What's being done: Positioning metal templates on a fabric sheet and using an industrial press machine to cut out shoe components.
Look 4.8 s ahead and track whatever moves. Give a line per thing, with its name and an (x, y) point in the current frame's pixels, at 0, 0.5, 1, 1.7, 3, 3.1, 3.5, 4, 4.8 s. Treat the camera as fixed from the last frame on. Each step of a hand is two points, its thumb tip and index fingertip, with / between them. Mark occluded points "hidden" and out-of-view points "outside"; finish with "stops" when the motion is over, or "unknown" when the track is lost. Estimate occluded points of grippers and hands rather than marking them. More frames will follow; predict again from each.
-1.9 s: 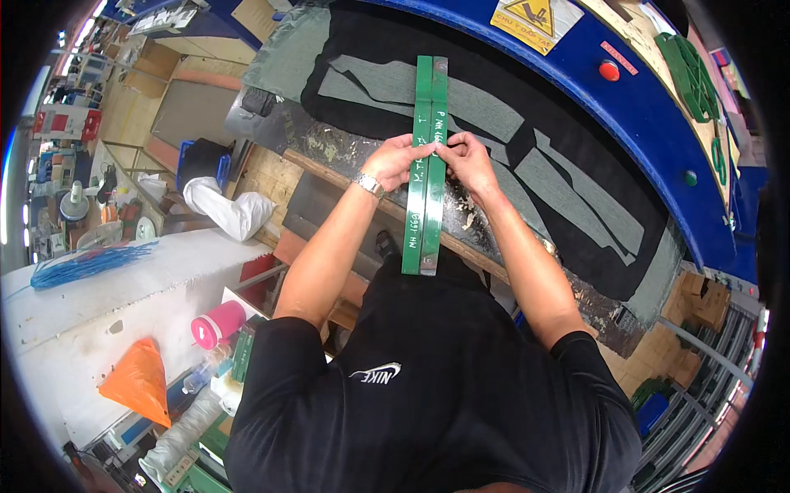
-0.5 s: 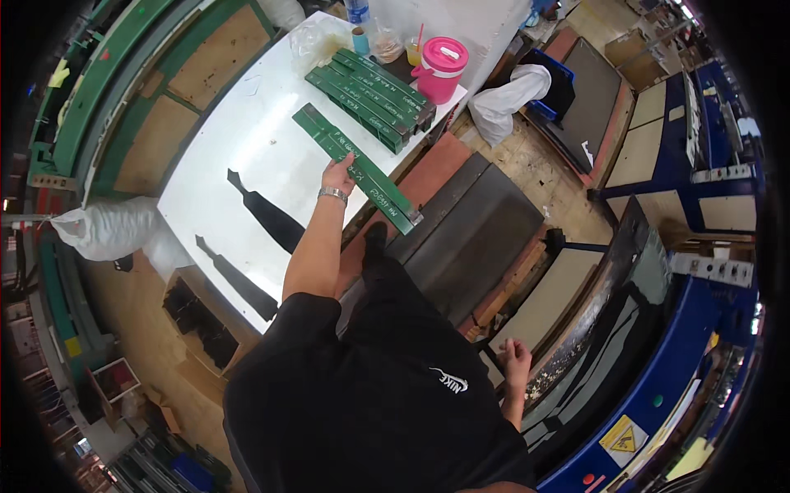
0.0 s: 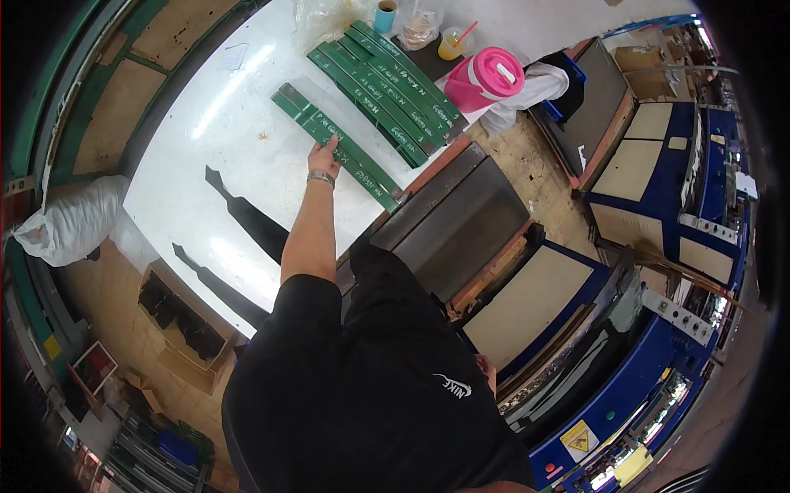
large black fabric sheet: (590, 376) (590, 376) (590, 376) (590, 376) (517, 415) (513, 413) (521, 392) (516, 376) (495, 386)
left hand: (345, 130)/(341, 127) (327, 138)/(324, 138) (349, 217)/(354, 205) (578, 281)/(577, 276) (610, 309)/(612, 292) (606, 311)/(609, 296) (609, 299)/(612, 287) (611, 280)/(613, 268) (602, 295)/(618, 281)
right hand: (471, 357)/(468, 357) (479, 331)/(477, 331) (494, 340)/(499, 332) (483, 404)/(475, 404) (435, 469)/(435, 465) (432, 468)/(431, 467) (418, 464)/(415, 463) (408, 463)/(405, 463) (371, 463)/(360, 466)

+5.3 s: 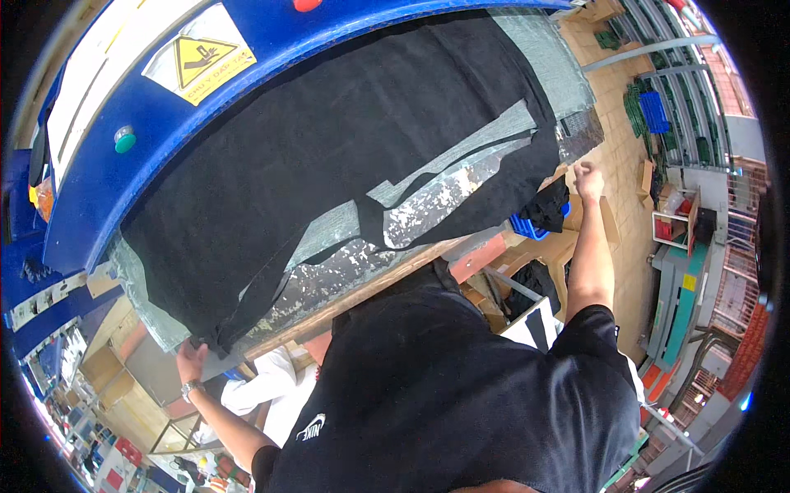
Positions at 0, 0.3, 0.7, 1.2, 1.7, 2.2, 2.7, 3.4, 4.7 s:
large black fabric sheet: (333, 142) (334, 141) (350, 141) (338, 155) (342, 153) (382, 119) (395, 114) (364, 127) (293, 183)
left hand: (201, 344)/(185, 334) (219, 300)/(203, 292) (459, 182)/(444, 170) (522, 137)/(507, 138) (526, 121)/(512, 128) (457, 160)/(444, 141) (445, 161)/(445, 154) (330, 240)/(314, 232) (136, 193)/(120, 202)
right hand: (578, 165)/(584, 164) (557, 100)/(563, 101) (466, 6)/outside (458, 3)/outside (477, 1)/outside (527, 77)/(540, 82) (559, 106)/(563, 114) (487, 86)/(486, 75) (319, 64)/(328, 42)

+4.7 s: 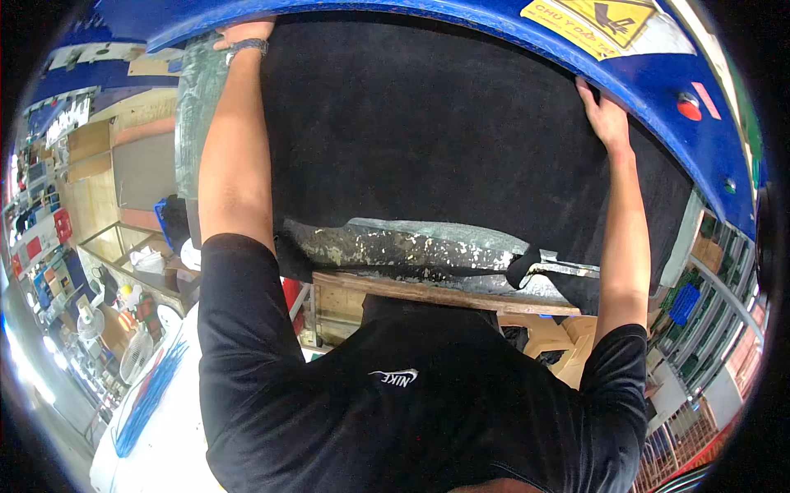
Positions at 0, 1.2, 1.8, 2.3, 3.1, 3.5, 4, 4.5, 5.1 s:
large black fabric sheet: (451, 136) (439, 123) (434, 120) (447, 117) (498, 141) (594, 209) (565, 173) (365, 338) (365, 338)
left hand: outside (244, 184)/(239, 193) (229, 131)/(216, 128) (206, 116)/(197, 118) (296, 119)/(287, 90) (414, 140)/(400, 107) (546, 245)/(564, 220) (543, 279)/(559, 253) (477, 334)/(478, 325)
right hand: (581, 87)/(596, 76) (327, 131)/(332, 82) (333, 116)/(339, 68) (329, 116)/(334, 70) (590, 146)/(615, 131) (651, 218)/(667, 213) (639, 267)/(642, 274) (644, 238)/(663, 229) (556, 204)/(567, 174)

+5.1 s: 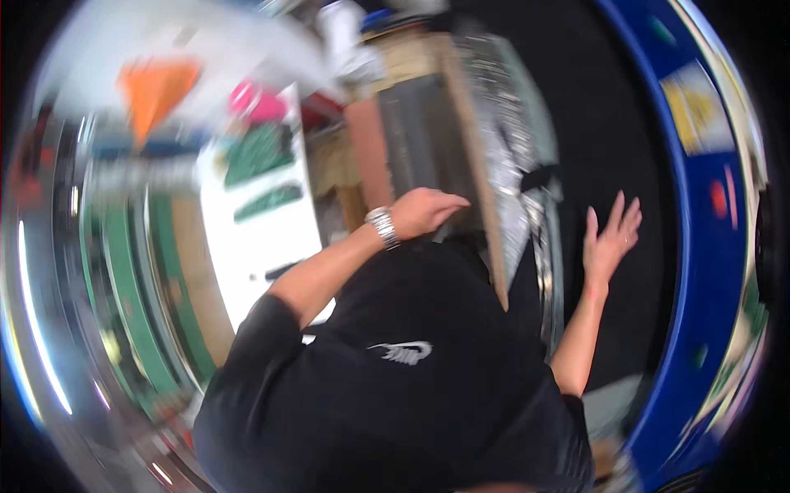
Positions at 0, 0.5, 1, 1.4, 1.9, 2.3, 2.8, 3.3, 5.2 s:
green ladder-shaped cutting die: (259, 163) (259, 163) (259, 163) (259, 163) (259, 163) (254, 172) (230, 136) (400, 54) (587, 78)
green ladder-shaped cutting die: (260, 173) (260, 173) (260, 173) (260, 173) (260, 173) (260, 178) (238, 152) (388, 87) (503, 107)
left hand: (453, 212)/(463, 207) (330, 257)/(332, 252) (310, 263)/(311, 257) (288, 231)/(287, 226) (255, 177)/(259, 188) (260, 179)/(261, 178) (247, 156)/(249, 153) (383, 74)/(397, 69) outside/(512, 2)
right hand: (597, 214)/(624, 200) (595, 188)/(614, 170) (463, 175)/(461, 158) (427, 123)/(424, 110) (468, 165)/(472, 151) (442, 190)/(449, 173) (331, 132)/(336, 114) (426, 135)/(453, 109) (599, 143)/(606, 152)

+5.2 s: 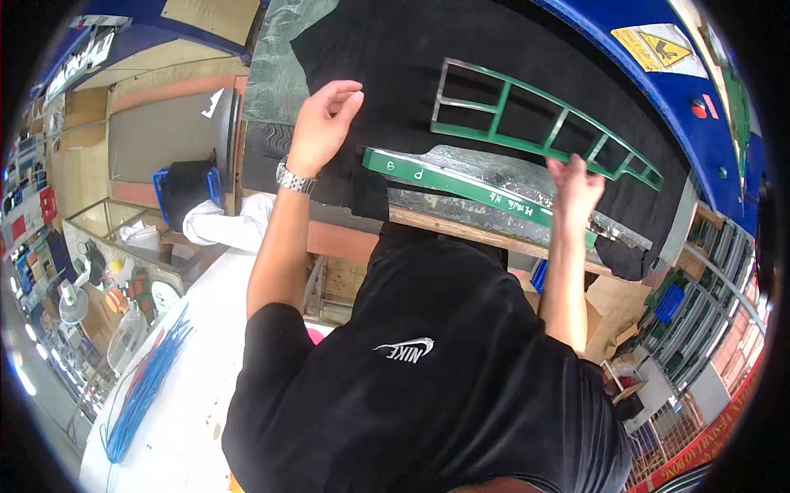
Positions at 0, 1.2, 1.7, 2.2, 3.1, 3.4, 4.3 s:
green ladder-shaped cutting die: (543, 123) (547, 155) (561, 160) (539, 143) stops
green ladder-shaped cutting die: (481, 194) (481, 194) (481, 194) (482, 196) (625, 189) (609, 199) (491, 73)
left hand: (362, 95)/(361, 88) (357, 121)/(348, 106) (345, 122)/(343, 103) (512, 208)/(509, 197) (612, 205)/(612, 204) (610, 196)/(602, 193) (363, 40)/(354, 33)
right hand: (580, 157)/(586, 152) (575, 170)/(584, 159) (573, 170)/(582, 158) (606, 201)/(606, 193) (613, 235)/(678, 226) (607, 215)/(613, 216) (536, 112)/(548, 70)

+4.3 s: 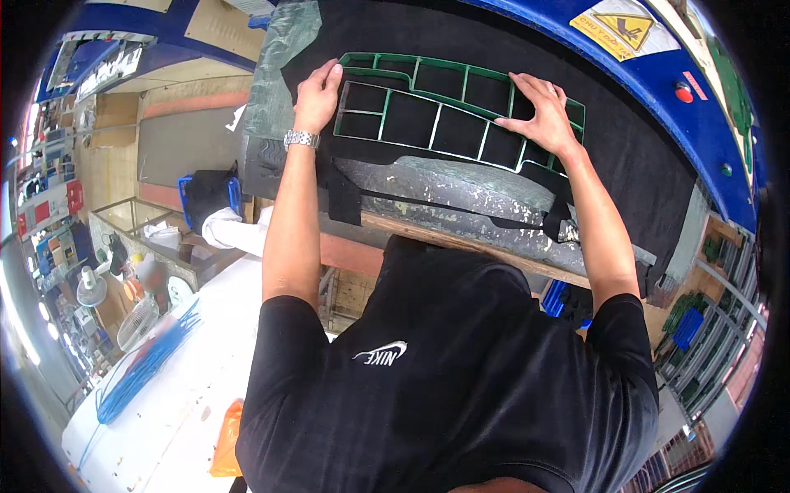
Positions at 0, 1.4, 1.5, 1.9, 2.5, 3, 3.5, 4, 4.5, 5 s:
large black fabric sheet: (518, 92) (554, 136) (554, 134) (526, 120) (545, 144) (515, 144) (493, 137) stops
green ladder-shaped cutting die: (454, 132) (457, 102) (450, 86) (420, 65) hidden hidden (430, 142) (445, 192) (449, 226) (454, 232)
green ladder-shaped cutting die: (459, 86) (461, 54) (454, 43) hidden hidden hidden (453, 113) stops
worn sliding press table: (481, 203) (502, 170) (497, 156) (484, 122) (519, 128) (496, 149) (456, 219) stops
black cut fabric strip: hidden hidden hidden hidden hidden hidden hidden hidden (424, 150) (406, 181)
left hand: (339, 68)/(334, 61) (437, 192)/(434, 173) (441, 194)/(441, 175) (446, 156)/(447, 133) (449, 142)/(449, 116) (449, 156)/(445, 138) (327, 108)/(323, 102) (348, 118)/(343, 113) (363, 124)/(346, 116) (326, 168)/(323, 146)
right hand: (507, 120)/(515, 76) (548, 83)/(554, 71) (520, 48)/(524, 41) (499, 38)/(504, 48) (529, 173)/(543, 164) (528, 185)/(539, 179) (452, 168)/(452, 146) (476, 227)/(475, 225) (475, 256)/(477, 251) (461, 197)/(473, 188)

